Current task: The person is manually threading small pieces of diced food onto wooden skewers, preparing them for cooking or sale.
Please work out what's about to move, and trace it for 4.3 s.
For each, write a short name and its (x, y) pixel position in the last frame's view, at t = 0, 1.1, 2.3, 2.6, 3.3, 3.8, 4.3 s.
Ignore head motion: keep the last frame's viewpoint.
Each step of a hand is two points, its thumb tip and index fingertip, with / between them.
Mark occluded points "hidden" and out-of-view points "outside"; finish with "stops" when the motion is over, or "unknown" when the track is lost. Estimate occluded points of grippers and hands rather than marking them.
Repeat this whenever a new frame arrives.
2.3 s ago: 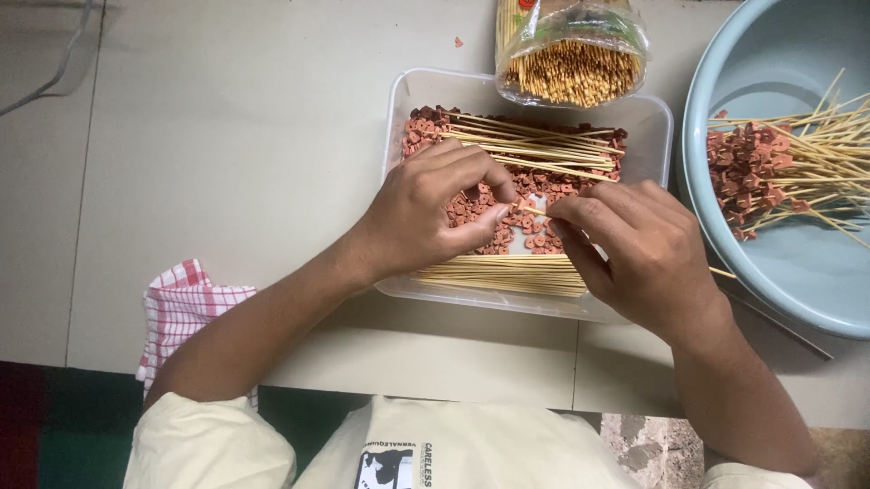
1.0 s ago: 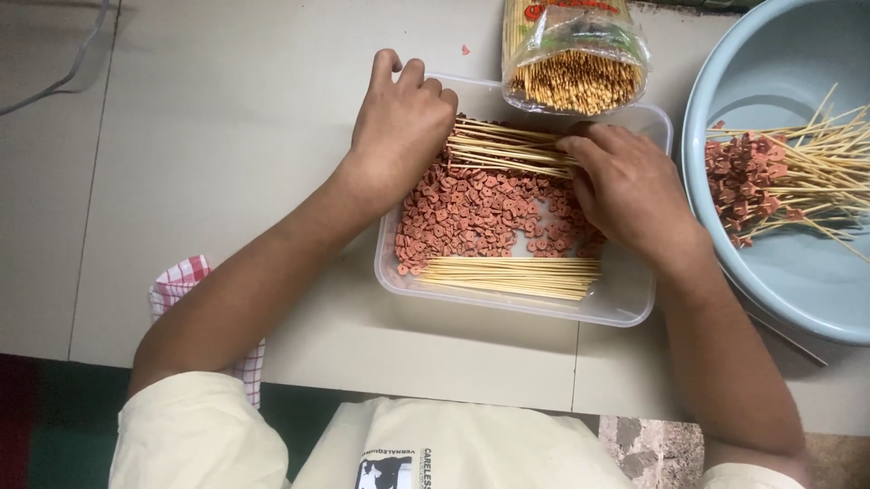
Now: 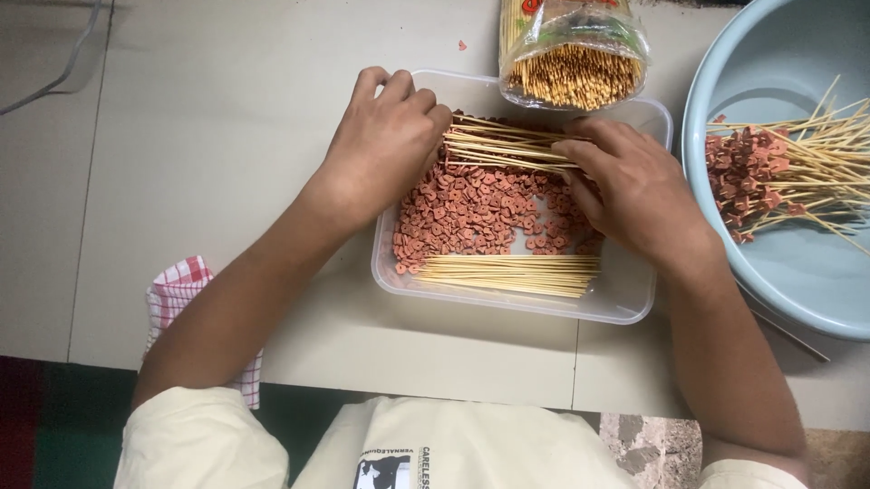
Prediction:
left hand: (427, 129)/(427, 130) (482, 262)/(485, 247) (472, 260)/(472, 253) (472, 268)/(470, 256) (471, 264)/(467, 255) (487, 238)/(484, 223) (460, 198)/(454, 189)
right hand: (569, 174)/(557, 145) (519, 267)/(516, 256) (523, 268)/(519, 258) (525, 267)/(518, 257) (527, 267)/(517, 257) (521, 240)/(512, 236) (568, 219)/(565, 210)

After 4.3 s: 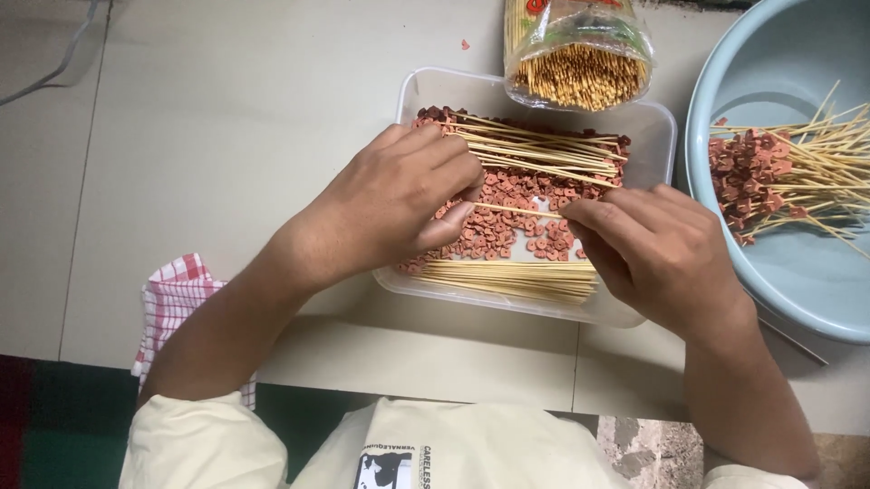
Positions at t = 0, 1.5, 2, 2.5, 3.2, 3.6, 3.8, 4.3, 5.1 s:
thin bamboo skewer: (546, 215) (646, 236) (679, 230) (665, 233) (660, 234) (655, 235) (653, 235) (661, 233) (557, 167)
small reddish food slice: hidden hidden (526, 199) (531, 205) (531, 213) (533, 217) (533, 217) (539, 211) hidden
left hand: (465, 197)/(459, 188) (479, 229)/(484, 216) (514, 205)/(532, 190) (521, 210)/(534, 196) (523, 220)/(532, 205) (525, 222)/(535, 208) (525, 222)/(536, 210) (522, 210)/(530, 206) (452, 141)/(445, 138)
right hand: (574, 220)/(570, 210) (559, 229)/(550, 216) (595, 214)/(584, 207) (582, 221)/(572, 206) (581, 220)/(566, 209) (570, 221)/(560, 213) (568, 222)/(559, 212) (580, 219)/(565, 206) (630, 180)/(605, 180)

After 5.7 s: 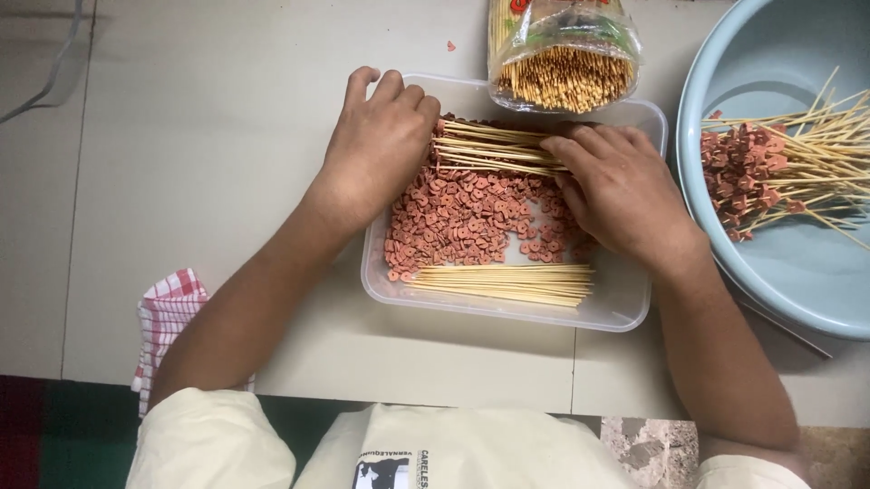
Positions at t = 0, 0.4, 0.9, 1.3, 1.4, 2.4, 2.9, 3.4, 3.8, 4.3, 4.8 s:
left hand: (428, 119)/(422, 124) (412, 127)/(419, 128) (430, 125)/(425, 125) (429, 130)/(424, 125) (429, 134)/(425, 123) (482, 264)/(482, 247) (478, 274)/(474, 259) (472, 288)/(471, 266) (464, 287)/(470, 263) (466, 274)/(469, 261) (469, 277)/(465, 262)
right hand: (560, 175)/(545, 140) (560, 180)/(543, 146) (561, 183)/(541, 149) (560, 185)/(540, 152) (567, 192)/(541, 154) (522, 261)/(519, 255) (513, 265)/(509, 260) (505, 292)/(499, 258) (521, 290)/(511, 262) (523, 275)/(513, 262) (521, 272)/(512, 260)

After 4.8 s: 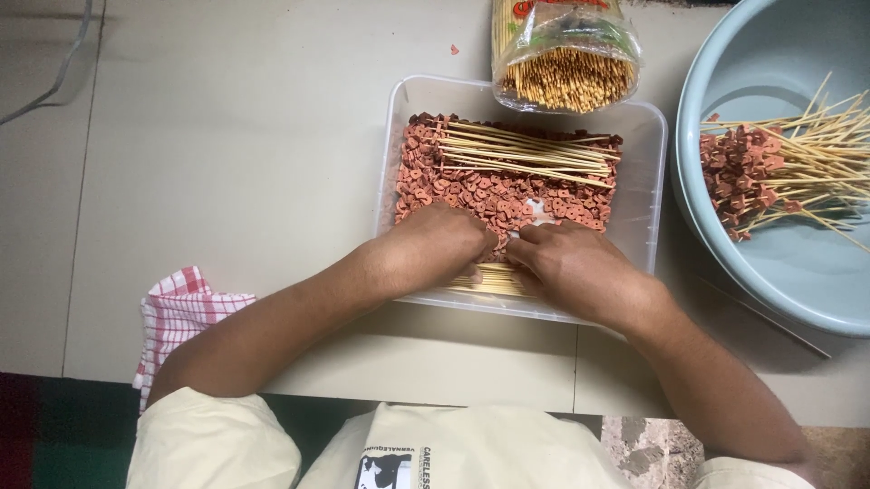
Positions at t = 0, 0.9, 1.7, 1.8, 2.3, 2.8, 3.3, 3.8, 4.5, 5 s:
thin bamboo skewer: hidden (551, 206) (614, 235) (615, 241) (623, 235) (623, 236) (623, 236) (629, 236) (635, 235) (631, 229)
left hand: (472, 276)/(468, 262) (470, 191)/(459, 181) (491, 216)/(486, 205) (492, 224)/(489, 212) (449, 226)/(461, 222) (445, 223)/(455, 224) (454, 226)/(462, 220) (452, 220)/(458, 220) (503, 185)/(501, 191) (509, 190)/(509, 193)
right hand: (524, 271)/(515, 259) (569, 215)/(573, 209) (553, 228)/(545, 218) (542, 233)/(536, 223) (550, 228)/(545, 216) (548, 227)/(545, 217) (549, 226)/(547, 220) (552, 226)/(548, 216) (560, 216)/(551, 209) (567, 209)/(557, 204)

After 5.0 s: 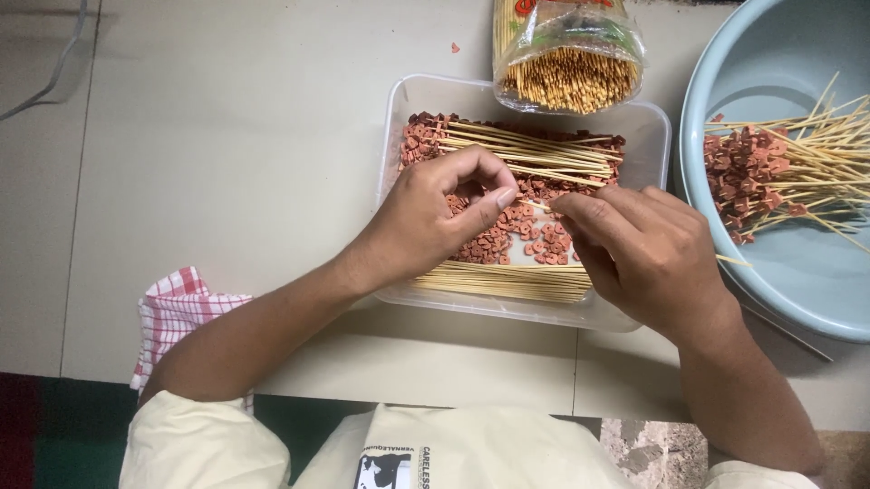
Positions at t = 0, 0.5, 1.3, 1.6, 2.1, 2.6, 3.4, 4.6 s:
thin bamboo skewer: (635, 232) (641, 230) (641, 238) (645, 235) (640, 237) (555, 172) hidden hidden
small reddish food slice: (518, 194) (522, 195) (530, 210) (532, 203) (531, 210) hidden hidden hidden
left hand: (510, 192)/(511, 195) (513, 204)/(536, 181) (523, 219)/(540, 197) (514, 210)/(529, 184) (516, 209)/(516, 204) (454, 166)/(450, 162) (409, 124)/(415, 123) (465, 177)/(456, 154)
right hand: (570, 212)/(559, 207) (573, 210)/(565, 205) (567, 216)/(556, 209) (574, 212)/(560, 208) (565, 216)/(558, 214) (607, 188)/(591, 193) (546, 171)/(536, 140) (553, 192)/(541, 164)

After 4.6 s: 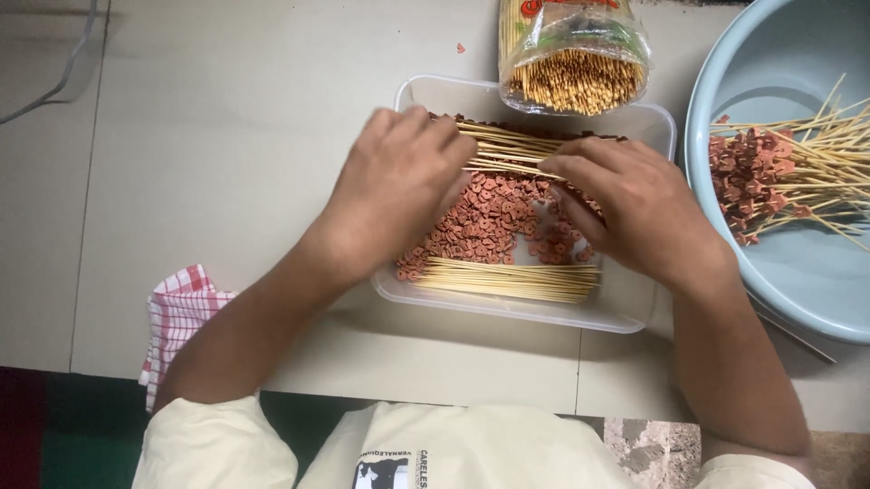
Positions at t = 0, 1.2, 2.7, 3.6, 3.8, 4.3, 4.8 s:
thin bamboo skewer: hidden hidden hidden (553, 216) (556, 215) (556, 217) (631, 239)
left hand: (469, 177)/(461, 154) (484, 262)/(486, 243) (479, 271)/(473, 255) (467, 207)/(463, 198) (467, 206)/(463, 198) (472, 210)/(466, 196) (491, 230)/(489, 217)
right hand: (557, 192)/(546, 164) (523, 263)/(517, 256) (531, 264)/(522, 257) (574, 223)/(577, 218) (584, 220)/(583, 212) (578, 222)/(582, 219) (554, 236)/(558, 238)

